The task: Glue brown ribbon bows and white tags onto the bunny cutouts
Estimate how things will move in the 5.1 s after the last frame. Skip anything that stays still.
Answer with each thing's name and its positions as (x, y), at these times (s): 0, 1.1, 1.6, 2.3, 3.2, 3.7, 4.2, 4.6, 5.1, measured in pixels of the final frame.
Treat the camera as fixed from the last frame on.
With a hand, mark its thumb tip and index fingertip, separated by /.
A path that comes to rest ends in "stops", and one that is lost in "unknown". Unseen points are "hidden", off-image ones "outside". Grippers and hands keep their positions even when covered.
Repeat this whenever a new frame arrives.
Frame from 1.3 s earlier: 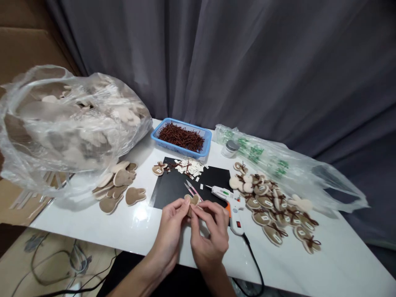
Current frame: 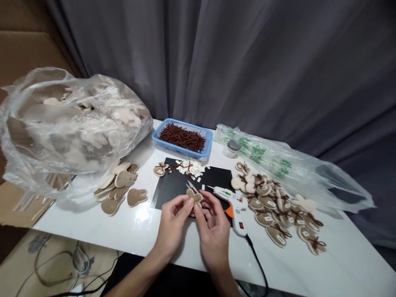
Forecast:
brown felt bunny cutout: (194, 201) (188, 202) (190, 202) (189, 205) (180, 197) (175, 200) stops
white hot glue gun with orange trigger: (236, 205) (236, 205) (236, 205) (236, 205) (236, 205) (236, 205) (238, 203) (228, 206) (212, 206)
left hand: (197, 199)/(201, 200) (192, 199)/(185, 202) (192, 200)/(184, 194) (194, 205)/(186, 193) (183, 203)/(176, 198) (174, 203)/(172, 206) (176, 219)/(180, 203) (180, 225)/(183, 203) (179, 226)/(184, 203)
right hand: (196, 204)/(199, 192) (190, 202)/(195, 196) (192, 203)/(199, 195) (193, 202)/(197, 190) (186, 202)/(193, 194) (202, 207)/(199, 201) (233, 209)/(248, 203) (218, 213)/(240, 203) (204, 216)/(220, 203)

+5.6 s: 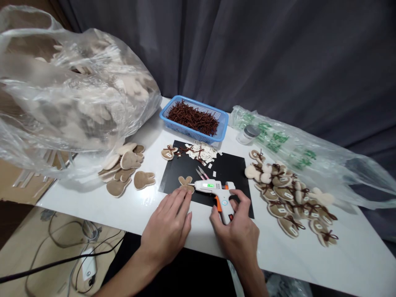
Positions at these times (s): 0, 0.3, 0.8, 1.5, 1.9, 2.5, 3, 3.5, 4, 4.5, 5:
white hot glue gun with orange trigger: (221, 193) (221, 193) (222, 193) (223, 193) (222, 194) (223, 194) (223, 194) (223, 194) (224, 194) (224, 194) (229, 191)
right hand: (216, 206)/(229, 192) (217, 207)/(229, 192) (218, 207)/(230, 192) (220, 207)/(230, 191) (220, 207)/(230, 191) (220, 207)/(230, 191) (220, 208)/(230, 191) (220, 207)/(230, 191) (221, 207)/(231, 191) (221, 207)/(231, 192) (223, 205)/(238, 191)

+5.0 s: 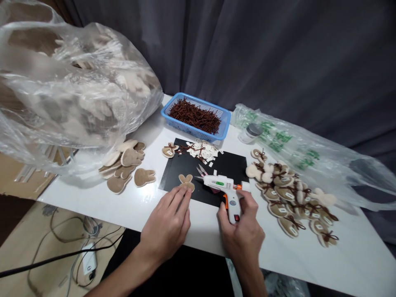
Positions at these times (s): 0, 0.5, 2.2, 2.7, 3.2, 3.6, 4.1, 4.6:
white hot glue gun with orange trigger: (228, 190) (242, 190) (273, 198) (266, 204) (252, 205) (254, 209) (238, 209) (229, 201)
long translucent glue stick: hidden hidden hidden hidden (138, 243) (173, 233) (175, 204) (154, 219)
right hand: (222, 203)/(237, 190) (228, 193)/(253, 193) (324, 221)/(255, 222) (290, 215)/(251, 224) (271, 212)/(238, 235) (273, 217)/(236, 235) (260, 215)/(219, 234) (252, 208)/(211, 226)

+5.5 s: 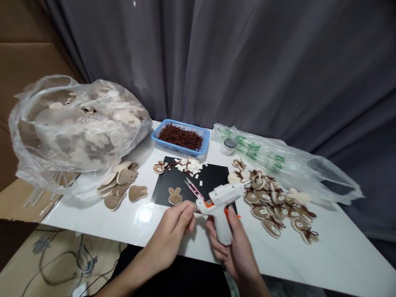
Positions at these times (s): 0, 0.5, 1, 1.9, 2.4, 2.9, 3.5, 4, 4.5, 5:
white hot glue gun with orange trigger: (220, 203) (232, 183) (221, 187) (220, 186) (217, 185) (216, 190) stops
long translucent glue stick: (166, 216) (211, 248) (214, 242) (211, 250) (203, 238) (188, 247) stops
brown ribbon bow: hidden hidden hidden hidden hidden (189, 173) (187, 187) (192, 203) (188, 194) (176, 194)
left hand: (195, 205)/(196, 228) (225, 206)/(216, 182) (214, 202)/(214, 178) (209, 213)/(231, 192) (180, 210)/(184, 209) (173, 203)/(171, 200) (173, 205)/(171, 209) (177, 205)/(174, 207) (178, 203)/(175, 203) (178, 203)/(176, 202)
right hand: (227, 205)/(211, 222) (232, 189)/(246, 173) (229, 198)/(222, 187) (227, 193)/(222, 185) (225, 184)/(220, 180) (189, 174)/(188, 174) (189, 186)/(187, 186) (191, 204)/(193, 201) (189, 193)/(187, 196) (179, 195)/(177, 198)

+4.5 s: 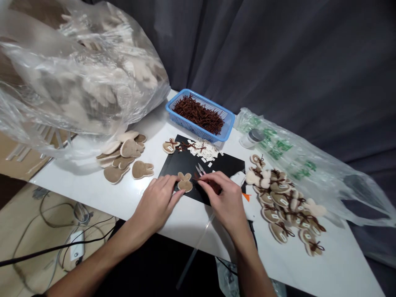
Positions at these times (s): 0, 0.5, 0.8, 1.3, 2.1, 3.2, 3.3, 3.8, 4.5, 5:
brown ribbon bow: (198, 180) (184, 178) (183, 178) (184, 178) (184, 178) (184, 178) (184, 177) (185, 175) (182, 174) (181, 176)
left hand: (184, 188)/(180, 185) (185, 187)/(180, 185) (184, 187)/(180, 185) (184, 187)/(180, 185) (183, 188)/(181, 184) (180, 186)/(181, 185) (180, 186)/(180, 187) (180, 185)/(185, 170) (186, 179)/(181, 163) (184, 174)/(184, 166)
right hand: (200, 179)/(197, 182) (188, 178)/(184, 182) (187, 179)/(183, 181) (190, 177)/(186, 179) (188, 178)/(183, 181) (191, 180)/(183, 179) (194, 181)/(184, 177) (189, 176)/(184, 177) (190, 174)/(187, 178) (189, 177)/(186, 183)

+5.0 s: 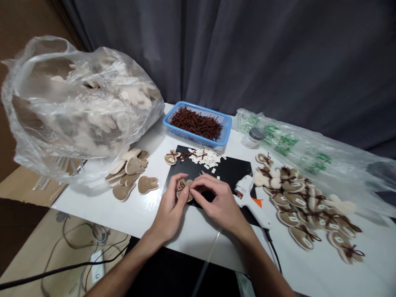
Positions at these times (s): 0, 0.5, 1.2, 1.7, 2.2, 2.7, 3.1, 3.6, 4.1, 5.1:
brown felt bunny cutout: (185, 191) (181, 194) (180, 195) (182, 194) (183, 192) (184, 193) (184, 193) (182, 194) (185, 196) (182, 202)
brown ribbon bow: (184, 187) (182, 190) (181, 191) (182, 190) (182, 188) (183, 189) (183, 189) (181, 189) (183, 193) (183, 198)
left hand: (187, 185)/(187, 177) (185, 187)/(186, 189) (184, 187)/(184, 190) (183, 196)/(185, 189) (186, 191)/(187, 186) (187, 192)/(187, 187) (187, 190)/(186, 186) (185, 188)/(184, 190) (187, 194)/(186, 195) (189, 198)/(185, 203)
right hand: (192, 188)/(190, 194) (189, 193)/(189, 200) (188, 194)/(187, 199) (187, 193)/(187, 197) (188, 191)/(186, 193) (187, 190)/(186, 194) (187, 191)/(185, 192) (187, 193)/(184, 196) (190, 193)/(189, 197) (189, 199)/(188, 203)

